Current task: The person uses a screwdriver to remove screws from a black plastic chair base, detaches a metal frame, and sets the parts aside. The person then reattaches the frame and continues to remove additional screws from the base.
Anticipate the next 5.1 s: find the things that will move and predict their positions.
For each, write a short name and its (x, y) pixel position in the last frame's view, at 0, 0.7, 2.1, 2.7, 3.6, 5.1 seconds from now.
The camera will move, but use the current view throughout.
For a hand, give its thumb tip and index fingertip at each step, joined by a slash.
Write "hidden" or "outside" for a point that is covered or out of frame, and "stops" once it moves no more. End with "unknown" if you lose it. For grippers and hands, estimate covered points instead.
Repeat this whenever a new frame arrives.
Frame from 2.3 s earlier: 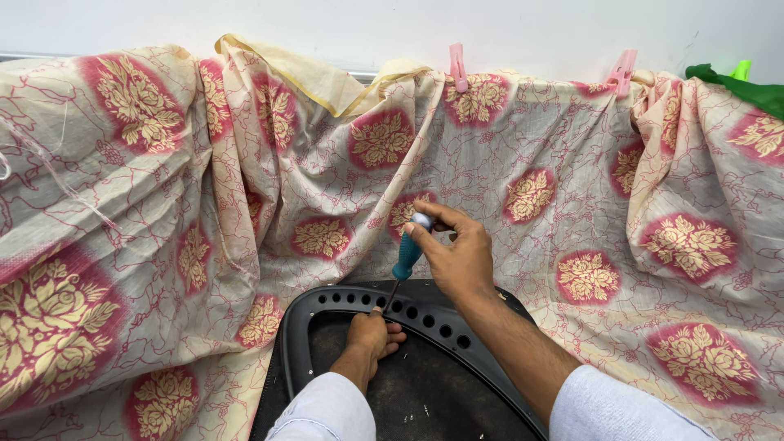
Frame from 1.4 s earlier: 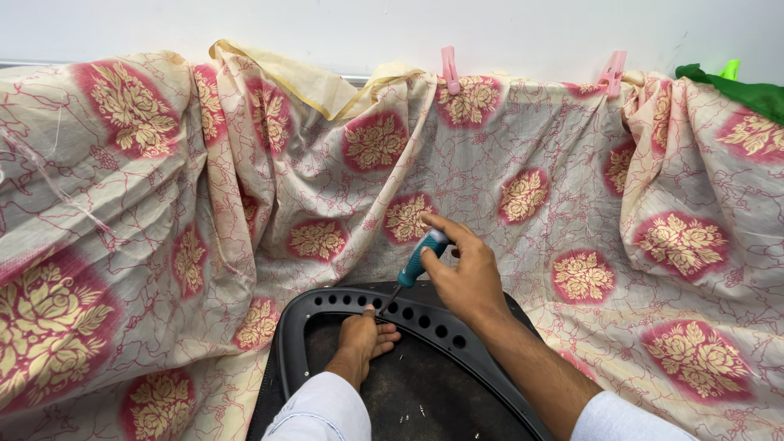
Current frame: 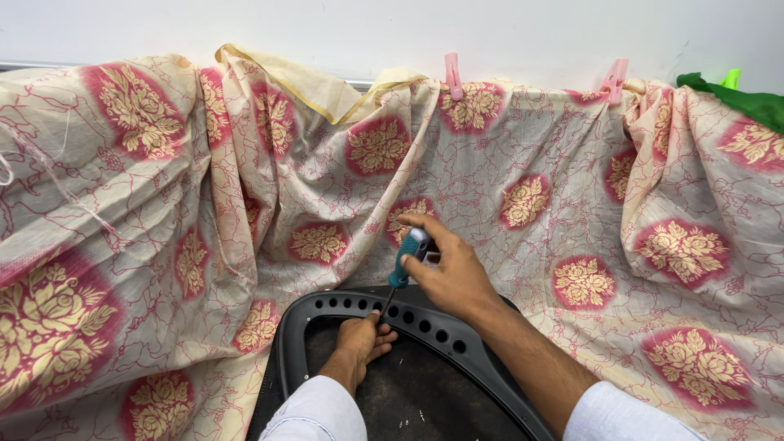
teal and white screwdriver: (405, 261) (532, 337) (533, 353) (537, 355) (530, 356) (364, 291)
black perforated chair frame: (416, 322) (416, 322) (416, 322) (416, 322) (416, 322) (387, 311)
small silver screw: (381, 317) (374, 315) (384, 314) (449, 355) (405, 357) hidden
left hand: (375, 311)/(385, 323) (378, 317)/(369, 315) (386, 312)/(375, 315) (452, 355)/(441, 360) (406, 354)/(400, 354) (301, 312)/(290, 315)
right hand: (404, 261)/(401, 218) (542, 341)/(560, 318) (544, 356)/(564, 336) (547, 359)/(567, 339) (543, 360)/(562, 340) (365, 296)/(378, 273)

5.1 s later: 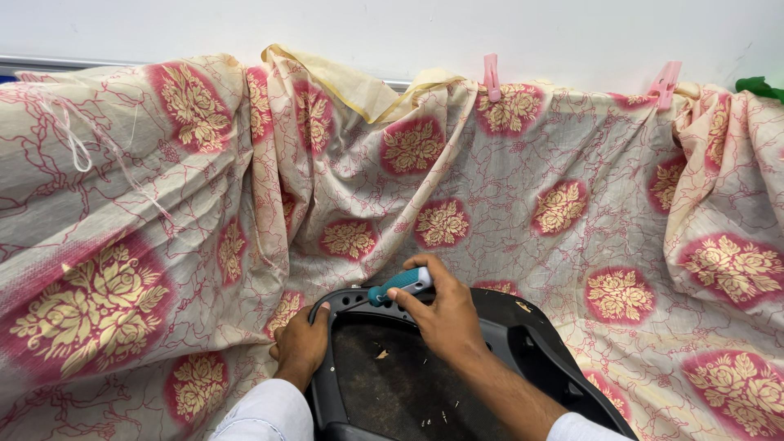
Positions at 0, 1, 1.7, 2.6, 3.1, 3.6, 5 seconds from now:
teal and white screwdriver: (392, 289) (331, 262) (327, 254) (325, 258) (329, 255) (324, 253) (331, 255)
black perforated chair frame: (410, 311) (391, 307) stops
right hand: (392, 294)/(406, 272) (315, 257)/(327, 215) (317, 238)/(311, 190) (318, 241)/(318, 209) (321, 235)/(324, 202) (318, 238)/(308, 203) (323, 231)/(328, 204)

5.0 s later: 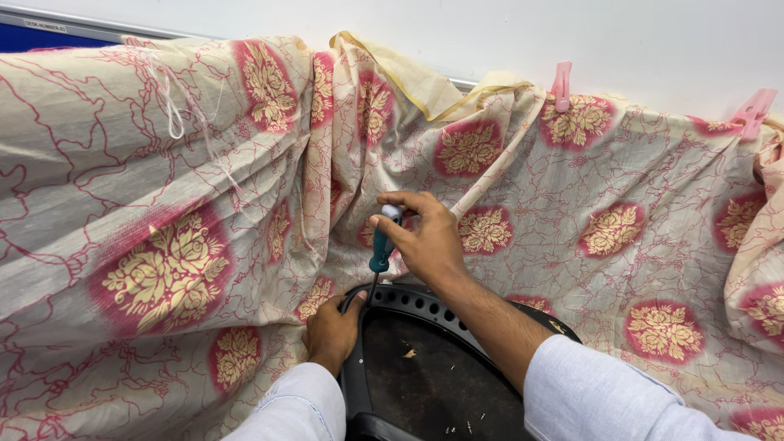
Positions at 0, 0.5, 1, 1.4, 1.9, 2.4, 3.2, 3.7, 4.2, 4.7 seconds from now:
teal and white screwdriver: (382, 247) (387, 249) (391, 249) (391, 253) (388, 249) (396, 239) (400, 255) (397, 264) (453, 305) (491, 352)
black perforated chair frame: (426, 306) (426, 306) (426, 306) (426, 306) (426, 306) (426, 306) (426, 306) (426, 306) (426, 306) (449, 315)
left hand: (363, 293)/(348, 299) (370, 289)/(349, 301) (366, 298)/(348, 300) (365, 299)/(348, 300) (365, 300)/(348, 300) (378, 304)/(379, 279) (376, 299)/(381, 279) (380, 313)/(367, 275) (373, 313)/(367, 299) (374, 310)/(364, 276)
right hand: (378, 223)/(385, 197) (385, 222)/(388, 200) (392, 225)/(395, 201) (388, 234)/(389, 210) (386, 234)/(389, 194) (407, 242)/(395, 187) (385, 244)/(381, 205) (379, 253)/(390, 230) (463, 283)/(459, 294) (510, 334)/(500, 344)

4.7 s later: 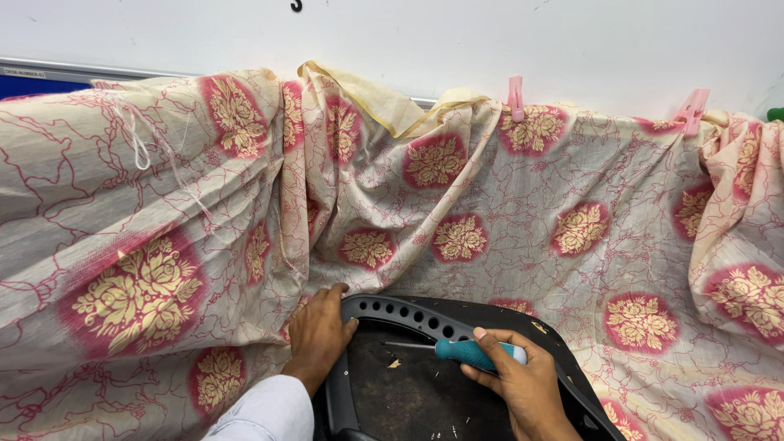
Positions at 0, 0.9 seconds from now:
teal and white screwdriver: (466, 352) (476, 369)
right hand: (481, 332)/(474, 343) (495, 350)/(488, 361)

